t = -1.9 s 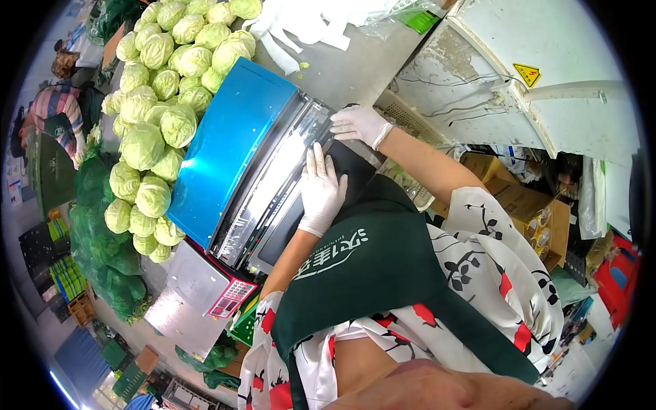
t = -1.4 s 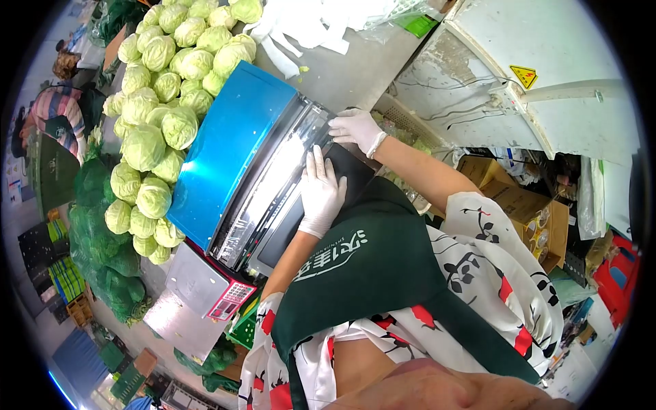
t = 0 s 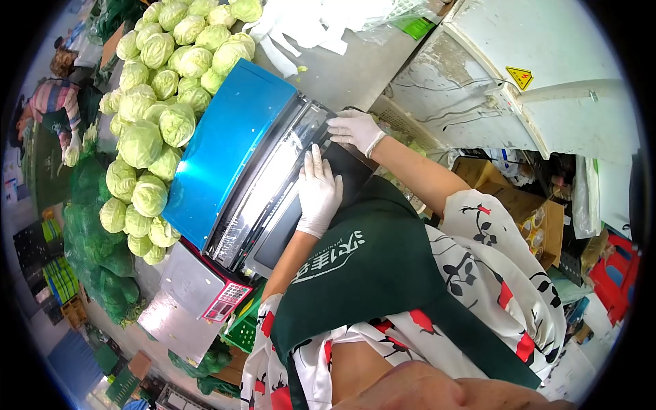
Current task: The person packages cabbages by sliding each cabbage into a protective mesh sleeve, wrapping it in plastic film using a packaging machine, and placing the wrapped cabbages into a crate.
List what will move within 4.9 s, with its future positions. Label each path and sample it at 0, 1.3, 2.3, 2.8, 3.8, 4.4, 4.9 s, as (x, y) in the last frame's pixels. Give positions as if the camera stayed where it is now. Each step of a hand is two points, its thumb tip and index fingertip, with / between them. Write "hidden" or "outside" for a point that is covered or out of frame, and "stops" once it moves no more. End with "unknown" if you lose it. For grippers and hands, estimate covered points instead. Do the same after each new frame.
large pale green cabbage: (139, 143) (139, 143) (139, 143) (139, 143) (139, 143) (149, 137) (197, 189)
white foam mesh sleeve: hidden hidden hidden (273, 169) (201, 189) (153, 133) (201, 170)
left hand: (338, 177)/(324, 161) (297, 220)/(291, 208) (246, 214)/(202, 200) (196, 244)/(179, 215) (165, 253)/(174, 230) (130, 170)/(138, 159) (164, 195)/(171, 170)
right hand: (331, 121)/(333, 117) (357, 77)/(356, 74) (256, 90)/(249, 86) (166, 197)/(163, 195) (170, 165)/(170, 173) (148, 111)/(153, 110) (140, 158)/(149, 167)

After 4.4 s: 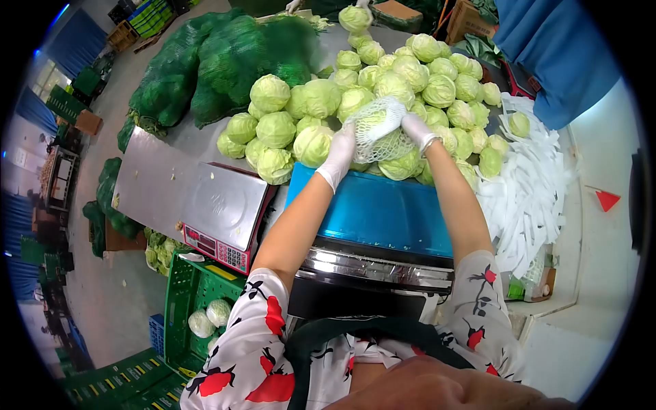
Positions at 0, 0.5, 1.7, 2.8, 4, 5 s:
large pale green cabbage: (377, 128) (377, 229) (392, 225) (377, 267) (355, 327) (222, 320)
white foam mesh sleeve: (377, 126) (388, 221) (394, 220) (378, 262) (355, 325) (225, 316)
left hand: (351, 122)/(357, 124) (358, 192)/(381, 191) (307, 256)/(293, 233) (368, 275)/(369, 253) (330, 336)/(329, 334) (213, 299)/(224, 296)
right hand: (399, 117)/(398, 118) (414, 178)/(403, 187) (410, 272)/(424, 263) (391, 280)/(386, 267) (363, 333)/(364, 334) (382, 298)/(380, 291)

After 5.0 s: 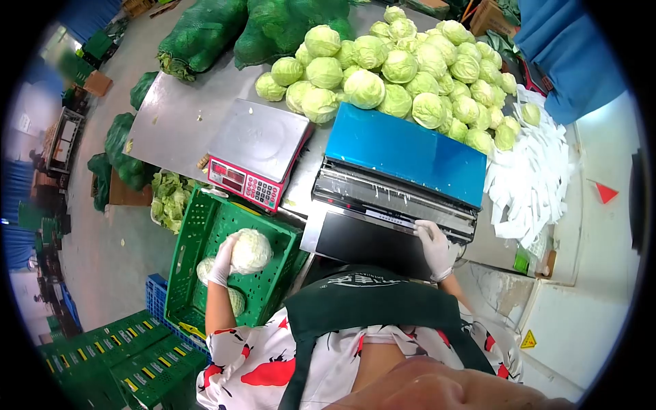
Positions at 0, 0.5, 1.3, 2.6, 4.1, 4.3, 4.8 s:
pale leafy cabbage: (320, 105) (319, 100) (321, 98) (249, 143) stops
small green cabbage: (324, 73) (324, 73) (317, 70) (316, 95) (309, 79) (321, 91) (323, 105)
round green cabbage: (322, 41) (322, 41) (322, 41) (322, 41) (416, 83) stops
left hand: (238, 233)/(247, 233) (330, 116)/(300, 92) (334, 107)/(308, 86) (225, 154)/(215, 155) (317, 74)/(280, 78) (314, 70)/(288, 78) (319, 97)/(302, 85)
right hand: (419, 230)/(416, 224) (367, 103)/(375, 86) (309, 78)/(323, 39) (301, 104)/(325, 79) (402, 80)/(437, 72) (403, 80)/(439, 71) (403, 93)/(427, 78)

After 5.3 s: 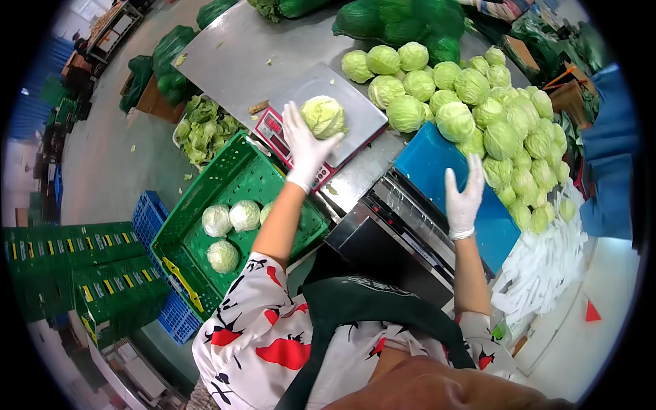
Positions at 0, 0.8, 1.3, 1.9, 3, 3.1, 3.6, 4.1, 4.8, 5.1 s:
pale leafy cabbage: (322, 117) (452, 199) (469, 213) (467, 211) (467, 211) (467, 211) (467, 211) (467, 211) (478, 218) (477, 218)
white foam mesh sleeve: hidden hidden hidden (506, 295) (459, 284) (446, 304) (470, 265) (460, 279) (495, 220) (499, 223)
small green cabbage: (406, 114) (406, 114) (406, 114) (409, 111) (336, 105) stops
left hand: (341, 136)/(297, 105) (469, 220)/(467, 186) (488, 235)/(500, 208) (429, 165)/(436, 128) (378, 126)/(368, 91) (425, 185)/(430, 153) (463, 235)/(463, 242) (450, 249)/(458, 259) (471, 184)/(483, 197) (474, 191)/(490, 196)
right hand: (450, 172)/(471, 155) (527, 250)/(534, 246) (552, 245)/(548, 246) (527, 273)/(531, 254) (487, 248)/(480, 242) (481, 246)/(475, 236) (472, 273)/(460, 256) (472, 271)/(468, 268) (516, 204)/(504, 214) (515, 207)/(504, 214)

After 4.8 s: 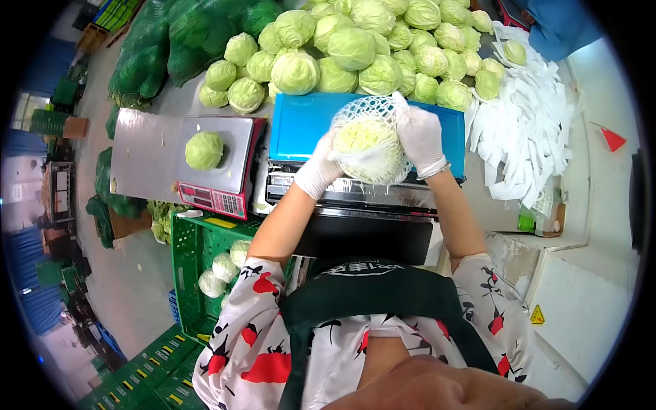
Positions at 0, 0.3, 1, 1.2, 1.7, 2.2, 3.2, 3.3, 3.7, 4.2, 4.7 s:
pale leafy cabbage: (367, 147) (357, 151) (358, 147) (358, 147) (358, 147) (349, 122) (352, 249) (349, 249) (360, 268) (365, 290) (346, 288)
white foam mesh sleeve: (369, 140) (371, 141) (348, 142) (348, 142) (348, 142) (351, 121) (353, 249) (350, 248) (360, 268) (367, 289) (347, 287)
left hand: (341, 118)/(366, 118) (339, 125)/(363, 115) (288, 156)/(272, 137) (300, 184)/(278, 161) (269, 227)/(279, 207) (348, 147)/(340, 103) (325, 267)/(328, 251) (317, 265)/(321, 253) (333, 272)/(336, 272) (342, 277)/(350, 262) (291, 297)/(283, 252)
right hand: (394, 99)/(398, 118) (401, 102)/(397, 119) (391, 161)/(414, 142) (413, 189)/(439, 182) (436, 248)/(428, 243) (356, 146)/(363, 110) (379, 260)/(374, 256) (391, 266)/(386, 268) (374, 276)/(372, 276) (348, 284)/(344, 271) (320, 296)/(321, 265)

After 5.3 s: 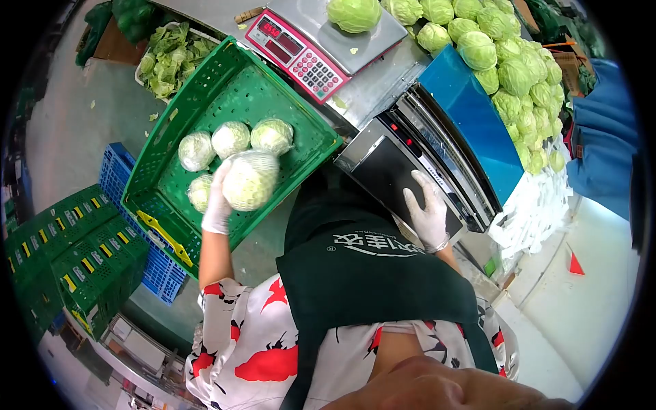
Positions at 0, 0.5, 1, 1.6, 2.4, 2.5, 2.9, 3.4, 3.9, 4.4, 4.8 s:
left hand: (230, 162)/(244, 157) (309, 158)/(304, 140) (334, 155)/(333, 139) (373, 123)/(380, 107) (386, 121)/(387, 118) (386, 122)/(387, 119) (390, 117)/(392, 112) (380, 126)/(385, 110) (385, 127)/(392, 111) (387, 133)/(400, 118) (382, 133)/(397, 120)
right hand: (406, 193)/(416, 173) (407, 160)/(419, 141) (405, 156)/(415, 136) (403, 158)/(414, 138) stops

